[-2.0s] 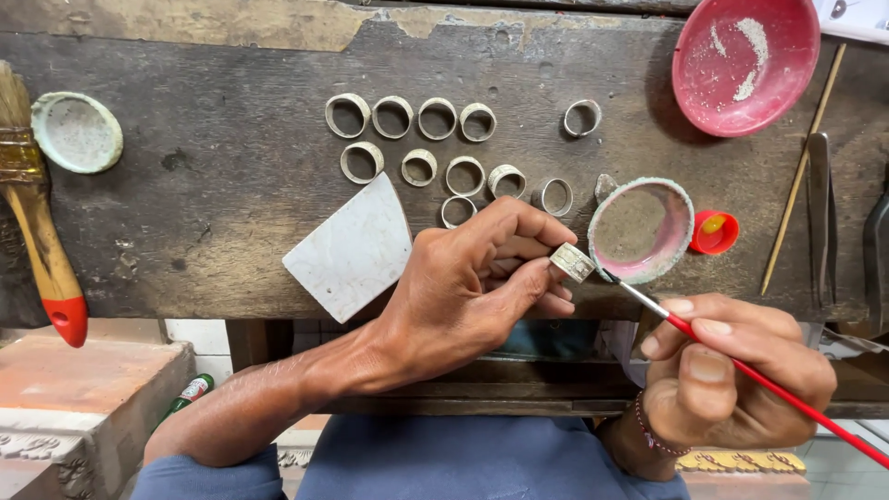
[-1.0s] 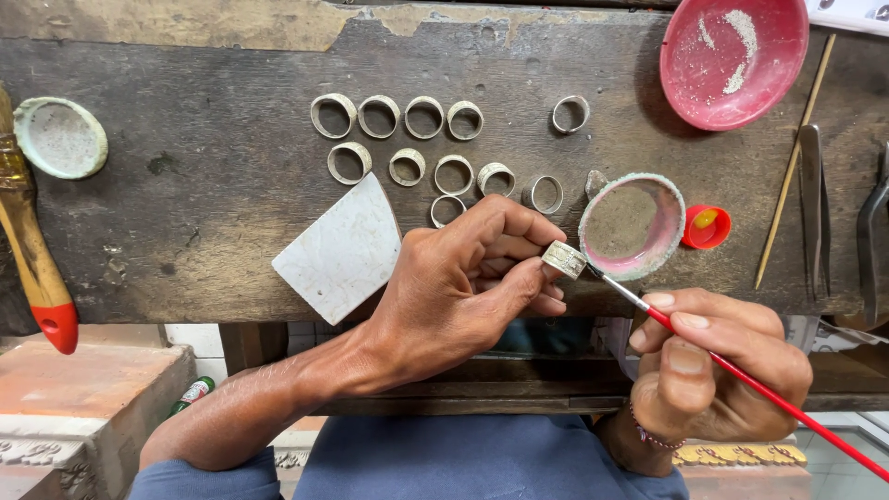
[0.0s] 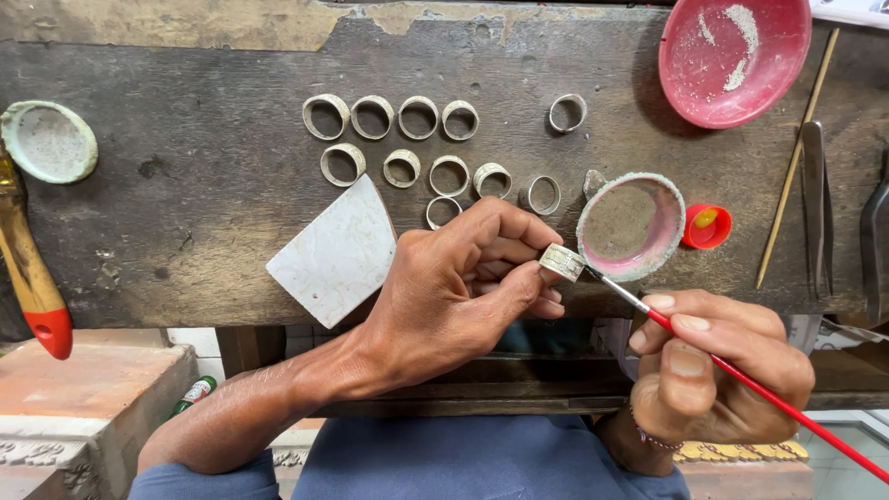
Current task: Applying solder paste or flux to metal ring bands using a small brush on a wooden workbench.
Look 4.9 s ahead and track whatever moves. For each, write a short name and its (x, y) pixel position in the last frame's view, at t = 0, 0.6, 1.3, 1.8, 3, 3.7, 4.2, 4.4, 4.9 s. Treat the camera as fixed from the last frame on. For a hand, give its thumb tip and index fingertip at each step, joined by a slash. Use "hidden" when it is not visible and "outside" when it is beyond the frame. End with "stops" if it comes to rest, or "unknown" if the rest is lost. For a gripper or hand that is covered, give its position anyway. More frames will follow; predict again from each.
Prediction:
thin red-handled brush: (731, 368) (730, 369) (731, 370) (756, 333) (742, 319) (739, 371) stops
right hand: (689, 331)/(697, 333) (690, 331)/(694, 332) (690, 331)/(694, 333) (713, 305)/(724, 298) (689, 277)/(695, 272) (696, 335)/(701, 335) (685, 324)/(689, 326) (689, 331)/(691, 328) (702, 333)/(710, 333)

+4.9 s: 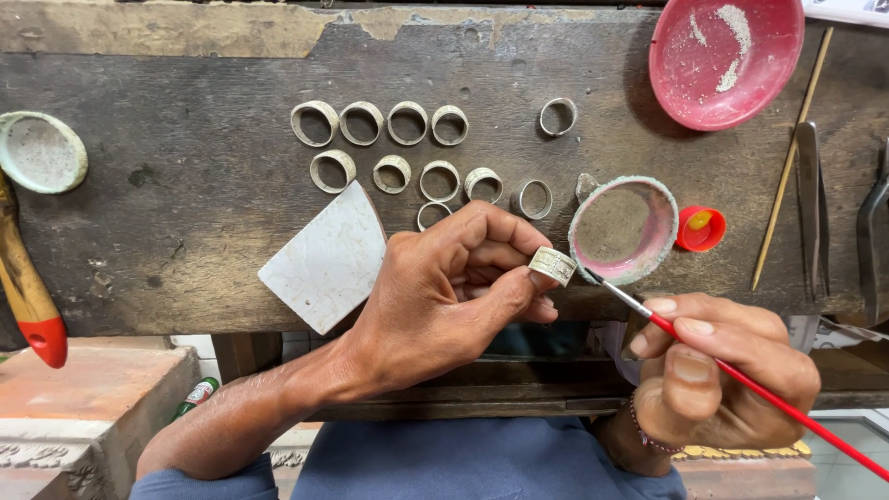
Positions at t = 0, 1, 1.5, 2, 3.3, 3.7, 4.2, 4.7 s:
thin red-handled brush: (733, 374) (734, 324) (739, 330) (739, 371) (731, 370) stops
right hand: (693, 339)/(702, 338) (674, 277)/(681, 270) (693, 300)/(698, 290) (695, 334)/(704, 333) (683, 332)/(688, 331) (684, 331)/(688, 329) (692, 334)/(701, 333) (689, 336)/(701, 338)

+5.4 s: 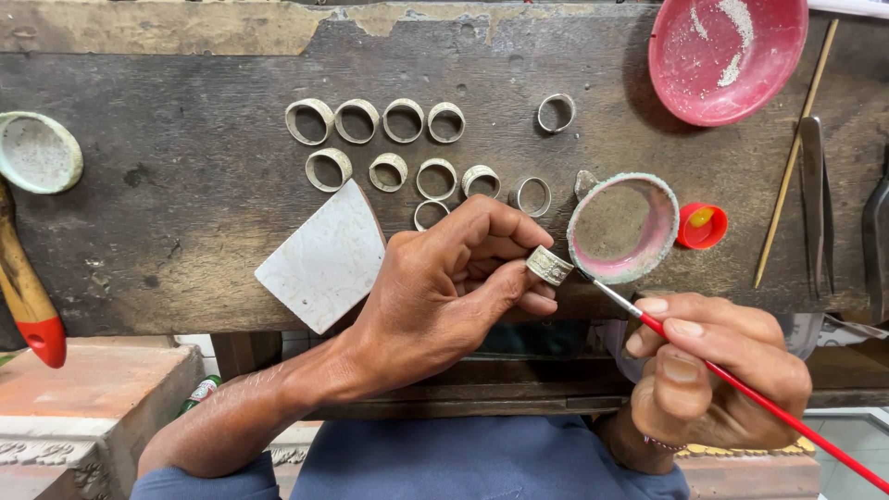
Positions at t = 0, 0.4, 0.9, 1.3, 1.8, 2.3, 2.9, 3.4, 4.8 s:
thin red-handled brush: (728, 378) (724, 378) (746, 333) (742, 325) (738, 323) (741, 333) (726, 382) stops
right hand: (684, 340)/(692, 338) (678, 344)/(686, 338) (691, 292)/(696, 284) (677, 273)/(682, 264) (675, 275)/(681, 265) (691, 302)/(696, 290) (674, 335)/(680, 337) (664, 337)/(669, 331) (674, 331)/(679, 330)

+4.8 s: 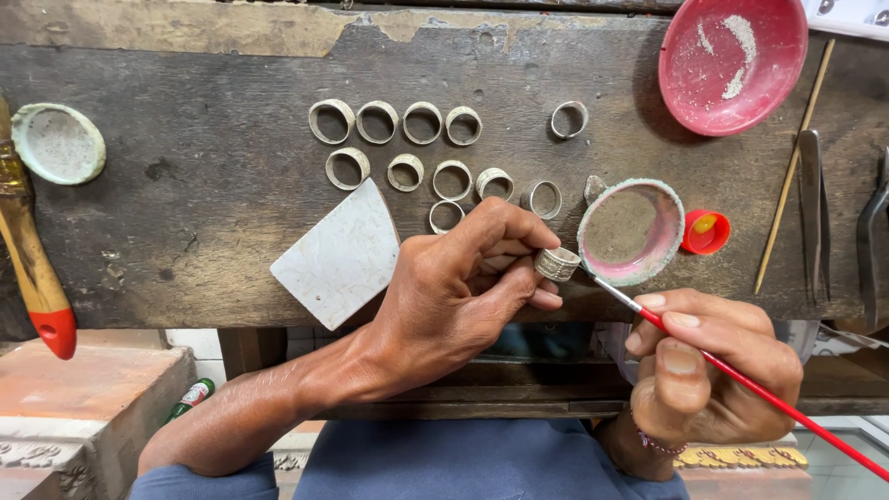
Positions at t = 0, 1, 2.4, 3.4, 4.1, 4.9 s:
thin red-handled brush: (731, 372) (761, 334) (754, 323) (729, 372) (731, 371) (736, 379)
right hand: (681, 330)/(686, 329) (696, 282)/(695, 268) (690, 271)/(696, 257) (676, 335)/(686, 328) (674, 329)/(684, 325) (688, 343)/(696, 336)

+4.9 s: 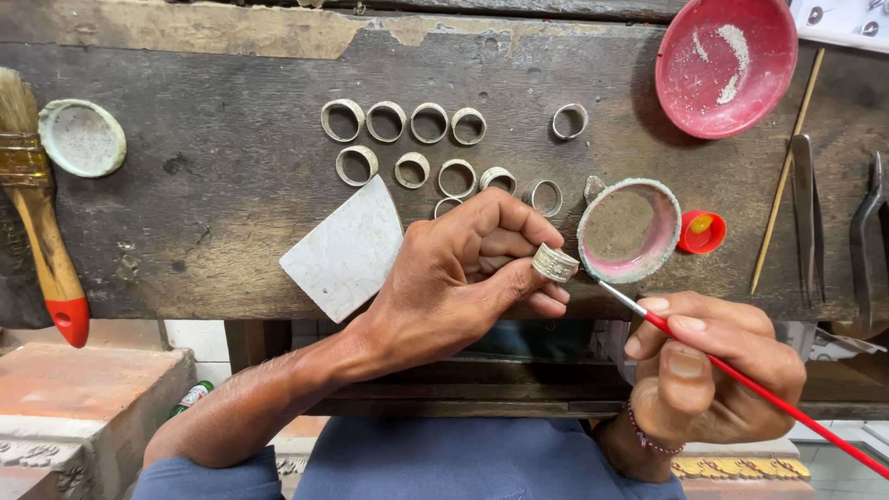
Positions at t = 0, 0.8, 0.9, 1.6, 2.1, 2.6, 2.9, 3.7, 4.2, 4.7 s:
thin red-handled brush: (729, 371) (733, 372) (732, 372) (738, 377) (736, 378) (736, 376) (741, 370) (761, 348) (751, 332) (762, 314)
right hand: (683, 336)/(691, 330) (677, 332)/(685, 325) (678, 334)/(683, 325) (683, 341)/(687, 325) (678, 341)/(684, 328) (676, 338)/(683, 325) (690, 339)/(696, 326) (709, 316)/(723, 297) (705, 302)/(714, 287) (713, 276)/(713, 272)

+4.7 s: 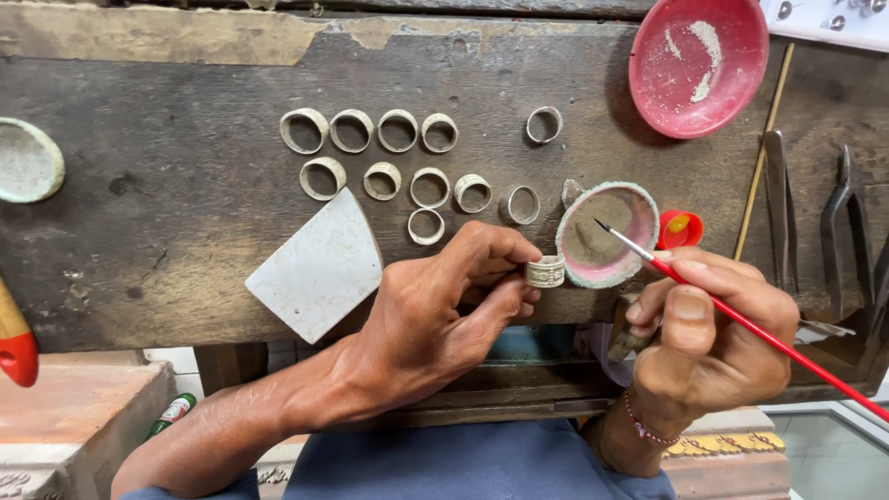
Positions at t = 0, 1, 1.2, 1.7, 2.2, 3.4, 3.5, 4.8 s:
thin red-handled brush: (740, 319) (724, 302) (725, 305) (719, 372) (717, 369) (711, 371) stops
right hand: (691, 282)/(691, 276) (670, 265)/(676, 255) (687, 273)/(685, 269) (685, 345)/(687, 331) (675, 335)/(676, 326) (659, 335)/(667, 326) stops

